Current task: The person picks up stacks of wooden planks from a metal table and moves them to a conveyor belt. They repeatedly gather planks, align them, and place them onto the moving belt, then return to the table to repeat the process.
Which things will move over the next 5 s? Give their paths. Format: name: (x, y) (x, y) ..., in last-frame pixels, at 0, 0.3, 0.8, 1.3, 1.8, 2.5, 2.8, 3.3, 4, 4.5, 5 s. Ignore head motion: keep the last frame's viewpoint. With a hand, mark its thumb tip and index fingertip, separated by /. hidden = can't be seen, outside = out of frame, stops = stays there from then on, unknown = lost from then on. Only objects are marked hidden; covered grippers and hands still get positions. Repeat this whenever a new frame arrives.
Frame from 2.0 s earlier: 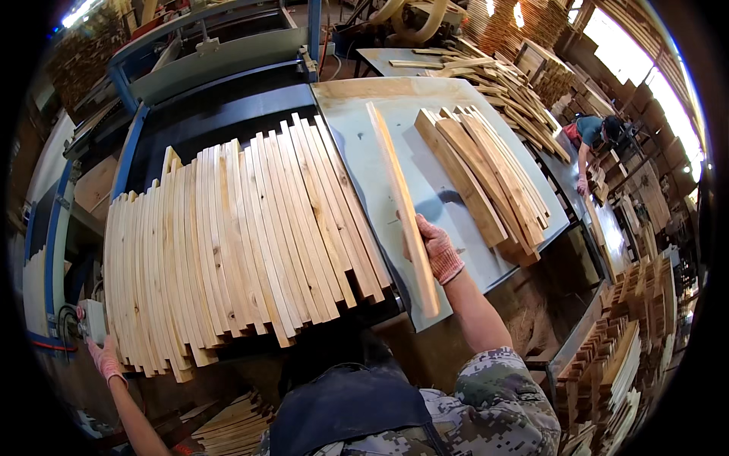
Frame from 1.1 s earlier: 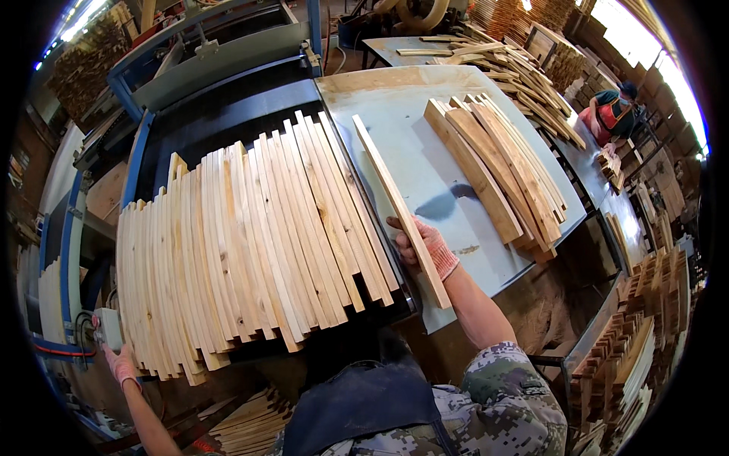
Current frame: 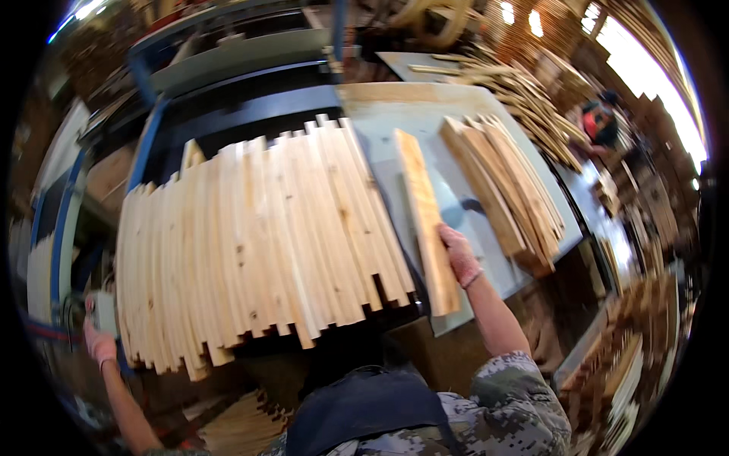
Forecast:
single wooden plank: (427, 220) (422, 243) (397, 264) (420, 292) (446, 283) (447, 280) (451, 271) (447, 270) (452, 267) (459, 276) (454, 261)
left hand: (101, 332)/(88, 316) (154, 304)/(150, 284) (402, 277)/(436, 271) (405, 260)/(438, 259) (410, 242)/(435, 252) (424, 241)/(423, 238) (458, 261)/(456, 255) (446, 254)/(447, 257) (465, 269)/(452, 257) (450, 264)/(452, 259) (442, 251)/(440, 252)
right hand: (440, 226)/(427, 230) (442, 270)/(442, 251) (432, 344)/(446, 304) (500, 356)/(493, 317) (503, 360)/(493, 324) (518, 325)/(492, 322) (506, 330)/(492, 332) (493, 334)/(469, 334) (501, 338)/(478, 337) (523, 337)/(482, 339) (489, 344)/(472, 341)

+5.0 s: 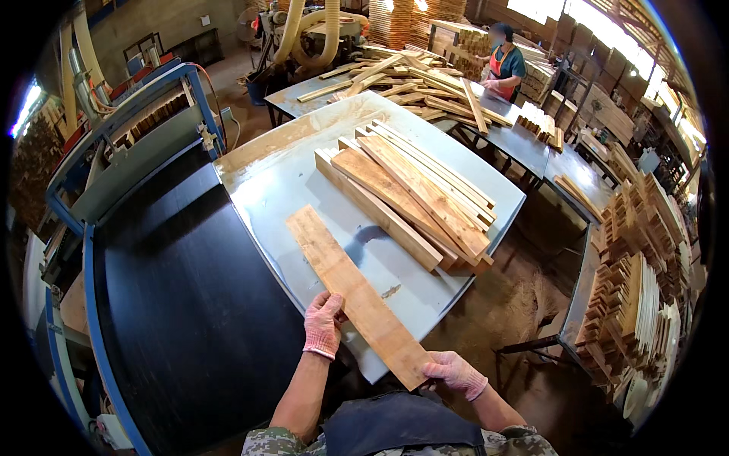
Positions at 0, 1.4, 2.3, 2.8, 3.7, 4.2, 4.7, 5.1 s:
single wooden plank: (357, 296) (355, 69) (355, 69) (355, 69) hidden hidden hidden hidden
pair of brownish wooden planks: (410, 196) (410, 196) (405, 194) (438, 240) (537, 318) (564, 320) (628, 287) (626, 291)
left hand: (338, 292)/(338, 293) (326, 260)/(328, 259) (395, 231)/(375, 220) (395, 227)/(431, 221) (546, 288)/(535, 291) (575, 303)/(563, 297) (598, 301)/(590, 293) (519, 314)/(508, 310)
right hand: (423, 366)/(411, 364) (357, 205)/(348, 177) (420, 227)/(419, 185) (484, 241)/(426, 245) (542, 349)/(540, 317) (568, 342)/(573, 321) (625, 296)/(632, 290) (624, 297)/(626, 293)

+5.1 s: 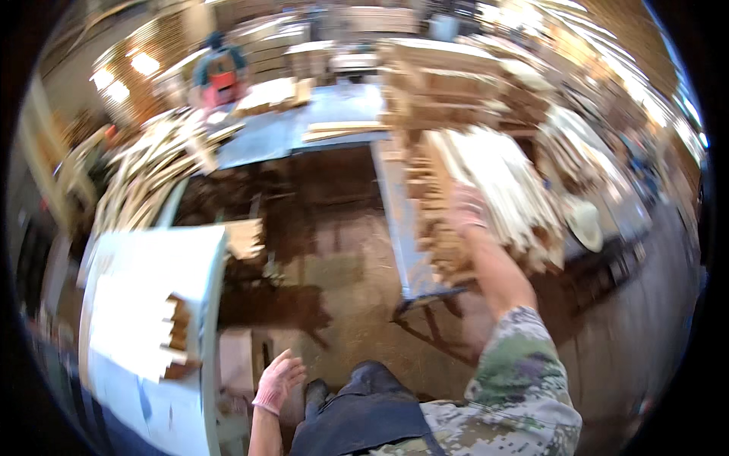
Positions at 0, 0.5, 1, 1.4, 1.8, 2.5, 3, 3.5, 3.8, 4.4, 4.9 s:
bundle of pale wooden planks: (137, 325) (137, 325) (144, 327) (150, 348) (141, 405) hidden hidden hidden hidden hidden hidden
left hand: (289, 360)/(291, 350) (211, 420)/(219, 395) (176, 416)/(168, 407) (161, 403)/(145, 396) (154, 441)/(142, 444) unknown
right hand: (456, 199)/(457, 191) (306, 247)/(307, 218) (161, 277)/(163, 270) (129, 318)/(148, 309) (127, 389)/(133, 381) unknown

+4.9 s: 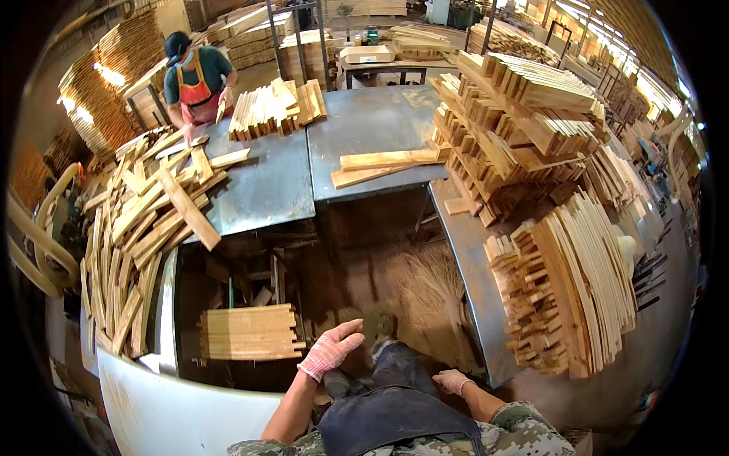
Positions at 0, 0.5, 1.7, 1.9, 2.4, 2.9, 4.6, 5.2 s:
pair of light wooden planks: (385, 165) (385, 165) (376, 163) (371, 136) (361, 123) (355, 116) (316, 96) (359, 129)
wide bundle of pale wooden planks: (293, 106) (293, 106) (293, 106) (293, 106) (293, 106) (294, 102) (293, 109) (328, 140)
small bunch of wooden planks: (285, 96) (285, 96) (285, 96) (285, 96) (285, 96) (285, 96) (288, 97) (322, 124)
left hand: (362, 336)/(361, 322) (384, 226)/(375, 221) (359, 187)/(359, 173) (362, 166)/(352, 164) (332, 127)/(331, 118) (313, 116)/(311, 114) (284, 137)/(273, 130) (321, 184)/(302, 176)
right hand: (434, 377)/(436, 383) (429, 275)/(432, 278) (386, 180)/(387, 186) (365, 159)/(370, 162) (362, 137)/(374, 136) (356, 129)/(366, 127) (316, 105)/(323, 108) (361, 143)/(368, 146)

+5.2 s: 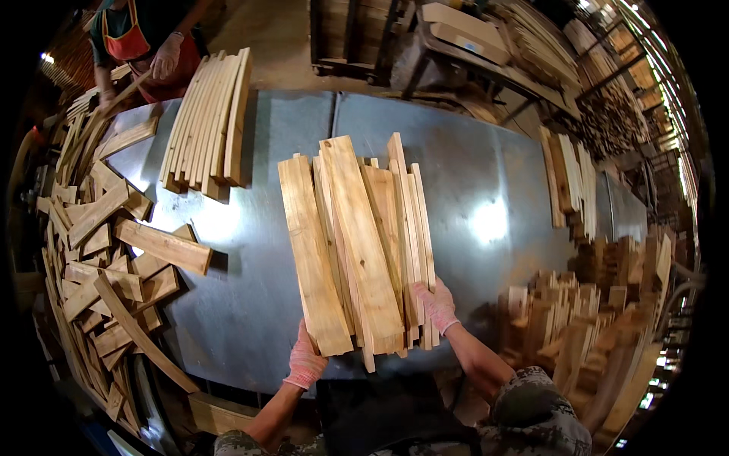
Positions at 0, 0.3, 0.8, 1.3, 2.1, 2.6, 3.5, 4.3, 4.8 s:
pair of light wooden planks: (424, 253) (443, 318) (448, 330) (451, 346) (451, 346) hidden hidden hidden hidden
wide bundle of pale wooden planks: (362, 251) (387, 313) (392, 328) (400, 336) stops
small bunch of wooden planks: (360, 242) (390, 311) (401, 341) (406, 345) (382, 423) outside hidden hidden hidden
left hand: (333, 345)/(303, 315) (350, 393)/(325, 364) (361, 369)/(327, 351) (412, 366)/(378, 340) (372, 443)/(373, 410) (372, 450)/(361, 420) outside/(421, 447) (389, 445)/(384, 428) (326, 342)/(304, 320)
right hand: (415, 284)/(424, 275) (431, 343)/(436, 332) (417, 370)/(431, 348) (407, 371)/(415, 351) (382, 421)/(390, 394) (365, 450)/(395, 422) unknown

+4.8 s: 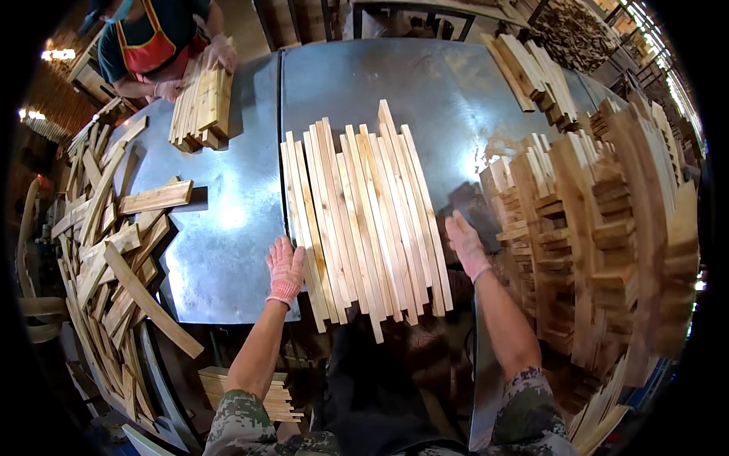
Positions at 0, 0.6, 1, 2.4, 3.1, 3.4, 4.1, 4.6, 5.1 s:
wide bundle of pale wooden planks: (364, 222) (366, 235) (369, 303) outside hidden hidden hidden hidden hidden
left hand: (301, 250)/(282, 238) (324, 263)/(311, 250) (333, 344)/(306, 320) outside unknown
right hand: (449, 222)/(451, 218) (425, 213)/(431, 233) (436, 270)/(434, 283) outside outside unknown

